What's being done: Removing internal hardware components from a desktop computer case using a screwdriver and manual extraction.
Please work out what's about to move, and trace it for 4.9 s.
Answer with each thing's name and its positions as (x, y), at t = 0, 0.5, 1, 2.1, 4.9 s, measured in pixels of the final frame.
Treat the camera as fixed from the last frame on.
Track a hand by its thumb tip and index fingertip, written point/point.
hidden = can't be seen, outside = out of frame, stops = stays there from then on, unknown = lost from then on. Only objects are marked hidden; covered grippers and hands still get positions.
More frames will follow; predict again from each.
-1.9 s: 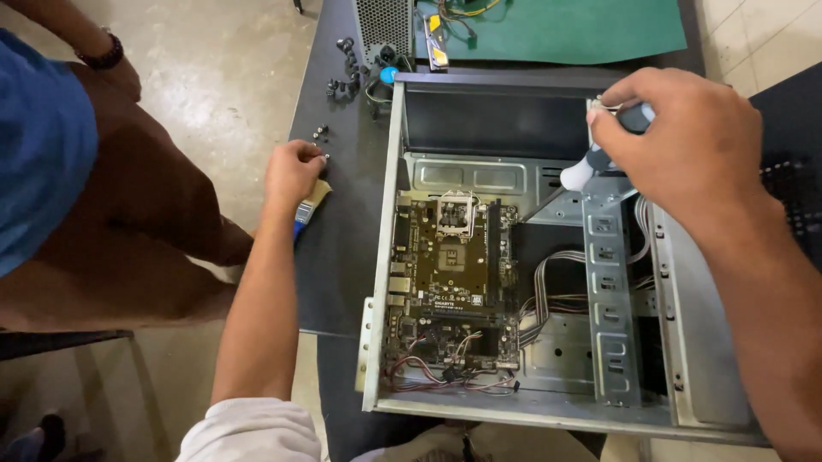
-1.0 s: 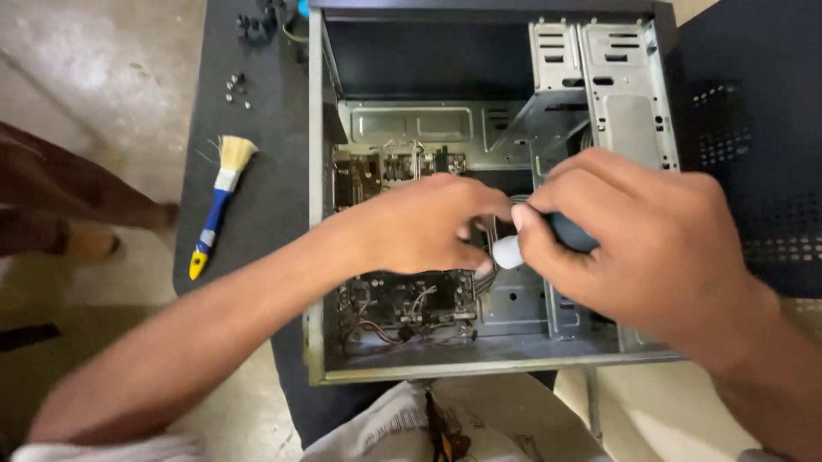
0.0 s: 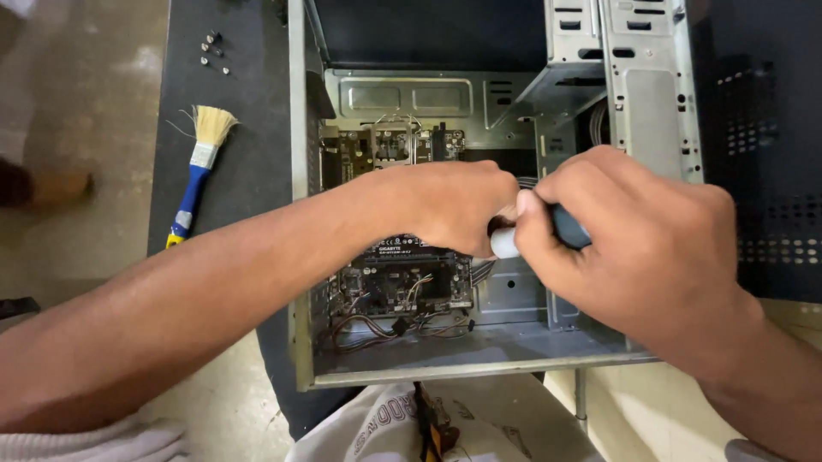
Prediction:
blue and white screwdriver: (563, 230) (562, 229) (554, 238) (539, 254) hidden
left hand: (487, 249)/(479, 241) (481, 249)/(503, 251) (483, 256)/(490, 264) (483, 270)/(480, 246) (487, 273)/(480, 279)
right hand: (544, 185)/(557, 207) (529, 189)/(560, 200) (513, 235)/(570, 218) (519, 255)/(536, 222) unknown

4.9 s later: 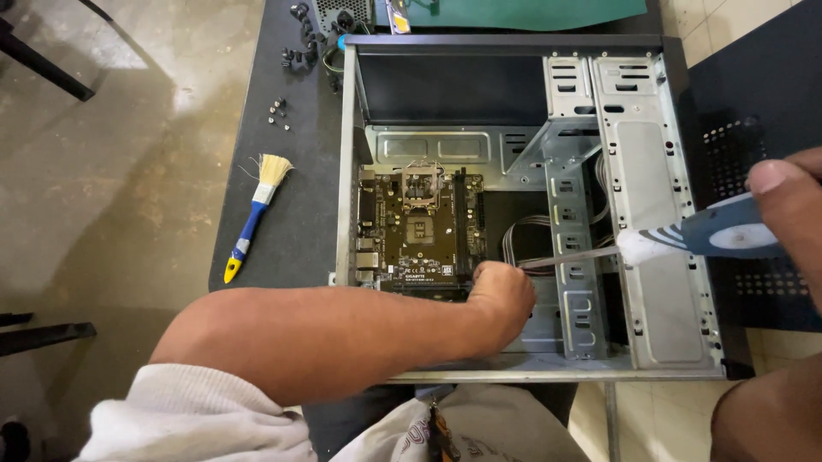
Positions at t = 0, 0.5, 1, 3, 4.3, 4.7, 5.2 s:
blue and white screwdriver: hidden hidden (632, 171) (658, 202) (553, 321) (557, 324) (577, 351)
left hand: (506, 304)/(500, 310) (502, 294)/(490, 300) (258, 144)/(264, 127) (293, 109)/(295, 97) (515, 319)/(524, 325) (516, 323)/(513, 326) (510, 328)/(517, 336)

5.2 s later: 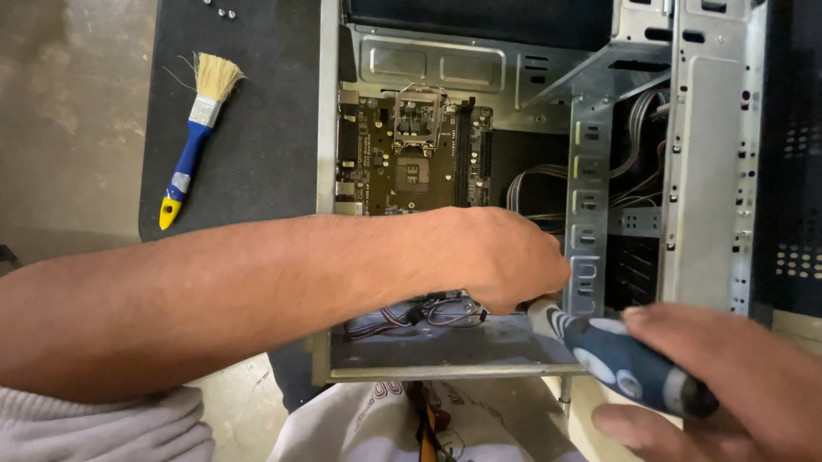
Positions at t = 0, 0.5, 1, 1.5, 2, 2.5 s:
blue and white screwdriver: (593, 344) (580, 335) (572, 329) (579, 342) (575, 328) (581, 335)
left hand: (508, 300)/(512, 307) (501, 296)/(500, 294) (504, 304)/(518, 289) (494, 325)/(507, 294) (494, 323)/(507, 297) (500, 300)/(505, 285)
right hand: (609, 427)/(620, 306) (610, 422)/(579, 375) (580, 400)/(591, 306) (590, 399)/(566, 350) (593, 389)/(608, 312) (590, 382)/(599, 305)

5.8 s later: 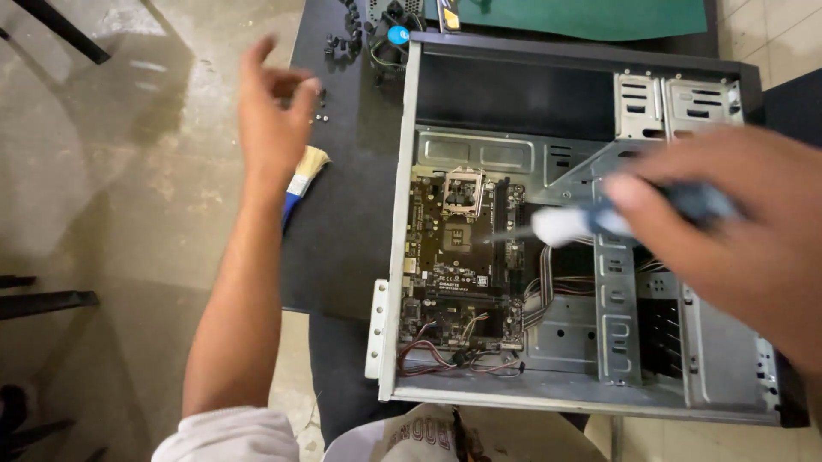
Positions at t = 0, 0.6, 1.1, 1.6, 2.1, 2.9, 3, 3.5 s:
blue and white screwdriver: (597, 218) (481, 92) (477, 91) (460, 91) (462, 111) (462, 105) (466, 89) (462, 87)
left hand: (315, 89)/(281, 45) (470, 150)/(456, 127) (466, 145)/(450, 132) (439, 157)/(467, 82) (463, 154)/(476, 101) (461, 149)/(463, 95) (468, 153)/(447, 90) (465, 152)/(460, 104)
right hand: (626, 195)/(624, 184) (453, 81)/(472, 88) (452, 74)/(472, 88) (437, 97)/(480, 93) (472, 103)/(448, 94) (473, 112)/(445, 76) (440, 107)/(449, 60) (443, 104)/(455, 60)

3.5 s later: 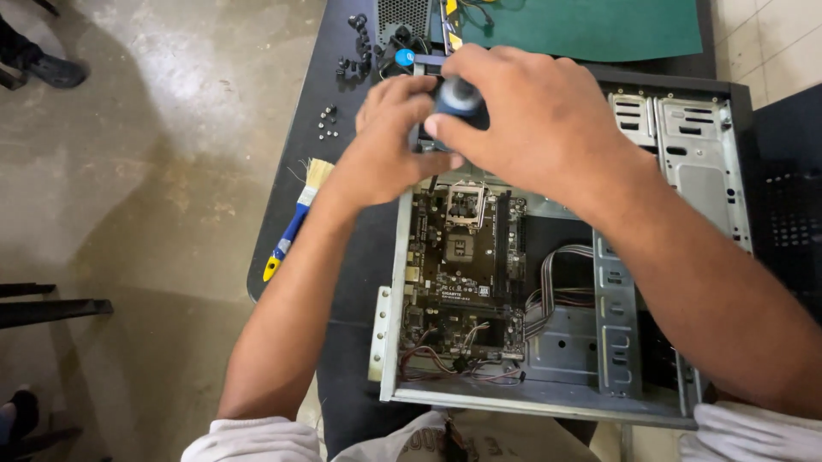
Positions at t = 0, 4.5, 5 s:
blue and white screwdriver: (455, 105) (554, 93) (476, 256)
left hand: (460, 165)/(456, 121) (310, 119)/(305, 99) (455, 279)/(450, 251)
right hand: (437, 121)/(448, 82) (542, 32)/(561, 40) (442, 229)/(461, 242)

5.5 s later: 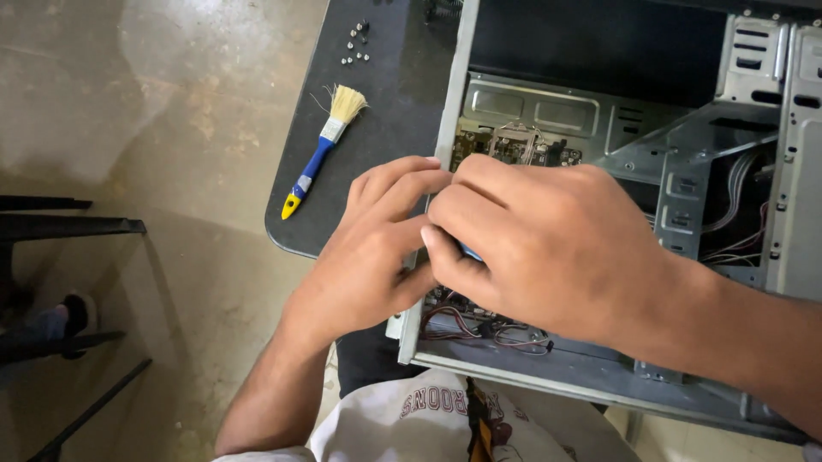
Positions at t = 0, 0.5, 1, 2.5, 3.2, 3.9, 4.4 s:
blue and white screwdriver: (470, 252) (465, 253) (461, 250) (450, 265) (448, 261) (459, 232) (443, 258)
left hand: (459, 248)/(456, 231) (454, 248)/(461, 210) (449, 252)/(462, 211) (451, 269)/(455, 225) (468, 292)/(475, 220) (471, 276)/(456, 219) (459, 275)/(459, 237)
right hand: (439, 210)/(471, 226) (439, 207)/(469, 228) (431, 211)/(469, 227) (447, 287)/(454, 236) (480, 270)/(488, 267) (443, 267)/(478, 219) (481, 272)/(465, 254)

